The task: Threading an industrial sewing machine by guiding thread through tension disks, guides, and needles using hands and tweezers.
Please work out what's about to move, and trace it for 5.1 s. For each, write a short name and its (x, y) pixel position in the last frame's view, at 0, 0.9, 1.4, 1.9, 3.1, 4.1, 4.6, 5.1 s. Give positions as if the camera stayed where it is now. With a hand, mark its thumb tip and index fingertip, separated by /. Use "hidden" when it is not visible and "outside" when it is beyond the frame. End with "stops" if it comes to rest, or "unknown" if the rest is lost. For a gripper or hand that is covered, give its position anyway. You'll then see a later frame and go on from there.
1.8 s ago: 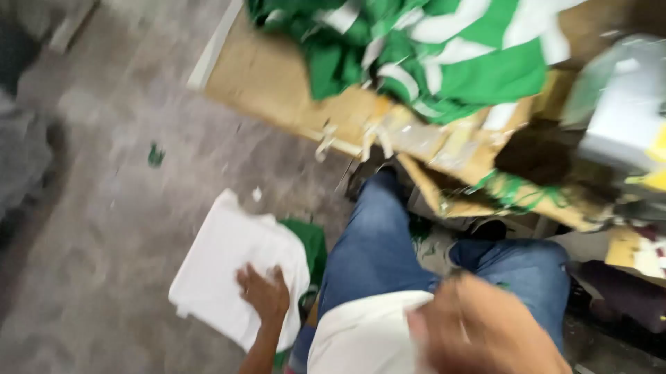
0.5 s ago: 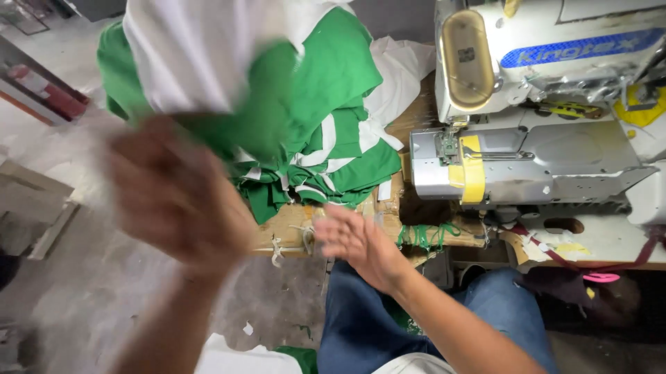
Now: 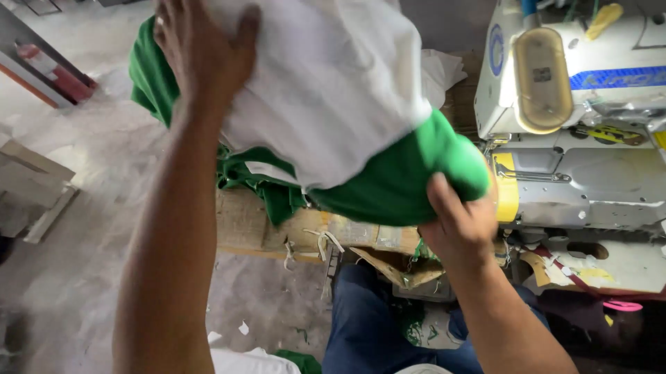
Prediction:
white shirt with green sleeves: (333, 114) (385, 185) (398, 165) (403, 184) (401, 215) (420, 232) (412, 235) (412, 232)
left hand: (251, 14)/outside (365, 162)/(354, 161) (403, 176)/(389, 172) (378, 163)/(355, 146) (397, 297)/(397, 275) (442, 287)/(444, 287) (400, 269)/(399, 274) (408, 263)/(404, 255)
right hand: (432, 178)/(433, 150) (435, 267)/(450, 240) (379, 245)/(409, 209) (451, 241)/(438, 231) (443, 289)/(459, 296) (467, 300)/(479, 301) (479, 296)/(479, 286) (494, 284)/(484, 295)

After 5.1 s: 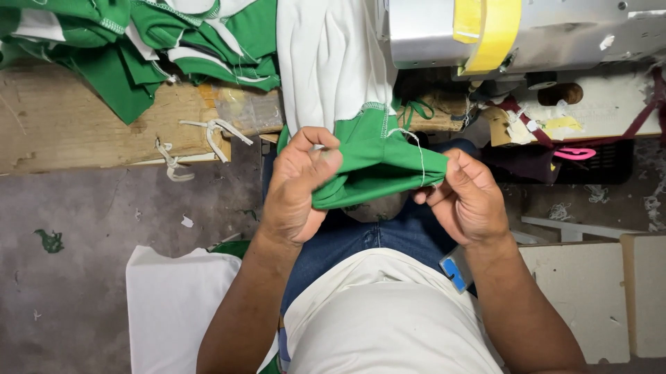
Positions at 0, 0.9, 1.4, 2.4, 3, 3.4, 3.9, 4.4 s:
white shirt with green sleeves: (343, 109) (349, 99) (373, 87) (382, 37) outside (376, 21) (413, 12) (348, 69)
left hand: (342, 158)/(336, 144) (362, 157)/(363, 150) (365, 103)/(370, 100) outside (201, 73)/(221, 38) (323, 126)/(294, 42) (432, 76)/(425, 61) outside/(317, 6)
right hand: (451, 162)/(438, 177) (393, 170)/(406, 156) (418, 159)/(403, 152) (476, 34)/(471, 90) (421, 83)/(438, 99) (410, 168)/(423, 183) (411, 184)/(419, 179) outside

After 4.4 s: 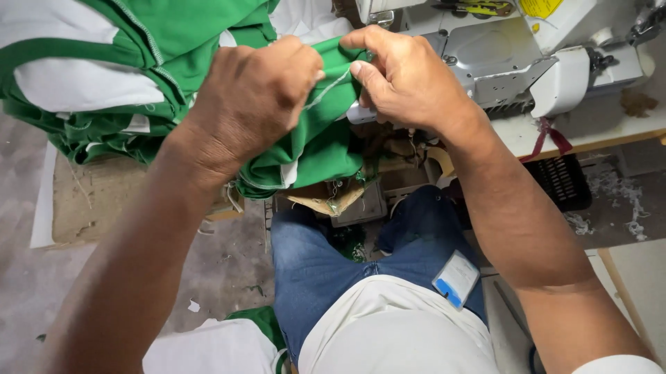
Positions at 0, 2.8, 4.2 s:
white shirt with green sleeves: (317, 119) (329, 123) (353, 89)
left hand: (310, 64)/(294, 86) (300, 69)/(262, 76) (329, 118)/(349, 94)
right hand: (356, 66)/(343, 47) (369, 134)/(376, 143) (367, 135)/(362, 121)

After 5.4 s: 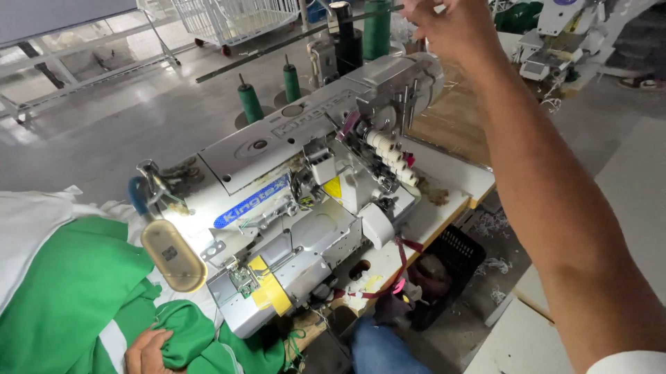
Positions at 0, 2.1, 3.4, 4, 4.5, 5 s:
white shirt with green sleeves: (189, 332) hidden (167, 339) stops
metal front cover with yellow tape: (300, 270) (300, 270) (304, 262) (339, 303) (345, 310) (341, 315)
small hinged metal side cover: (227, 296) (227, 296) (227, 296) (222, 293) (228, 301) (216, 313)
right hand: (407, 5)/outside (390, 16)/(390, 22) (349, 225)/(349, 215) (376, 279)/(381, 273) (373, 288)/(382, 289) (378, 263)/(381, 252)

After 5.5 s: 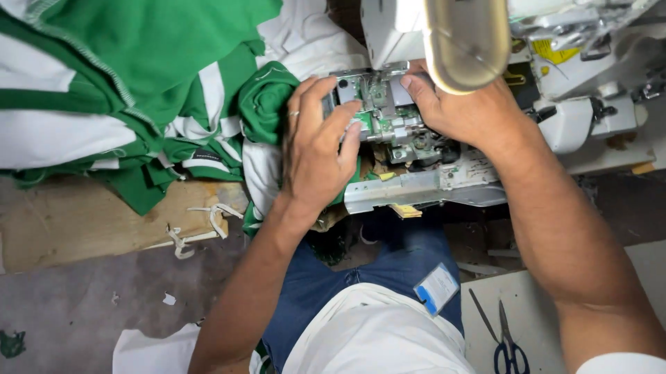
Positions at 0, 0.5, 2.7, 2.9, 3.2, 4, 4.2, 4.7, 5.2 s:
small hinged metal side cover: (331, 104) (319, 115) stops
metal tweezers: (483, 314) (483, 314) (483, 314) (483, 314) (483, 302) (412, 241) (403, 212) (449, 108) (458, 106)
left hand: (355, 123)/(358, 108) (204, 124)/(226, 118) unknown
right hand: (407, 82)/(418, 72) (408, 101)/(436, 110) (528, 328)/(532, 325) (502, 323)/(512, 329) (484, 316)/(485, 307) (418, 264)/(425, 253) (447, 226)/(421, 215) (456, 106)/(470, 110) (470, 104)/(485, 115)

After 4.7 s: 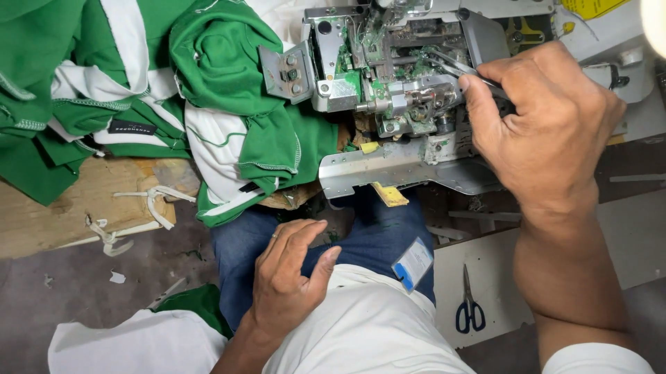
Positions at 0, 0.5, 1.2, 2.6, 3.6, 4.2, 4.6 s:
metal tweezers: (463, 73) (475, 70) (499, 91) outside outside outside (404, 245)
left hand: (336, 248)/(322, 226) (325, 235)/(311, 213) (432, 64)/(421, 70) (264, 241)/(263, 246) (216, 259)/(218, 251) (278, 273)/(283, 270) (322, 292)/(327, 289)
right hand: (464, 69)/(481, 75) (484, 67)/(499, 83) (489, 80)/(498, 91) (653, 123)/(657, 113) outside outside (379, 237)/(375, 216)

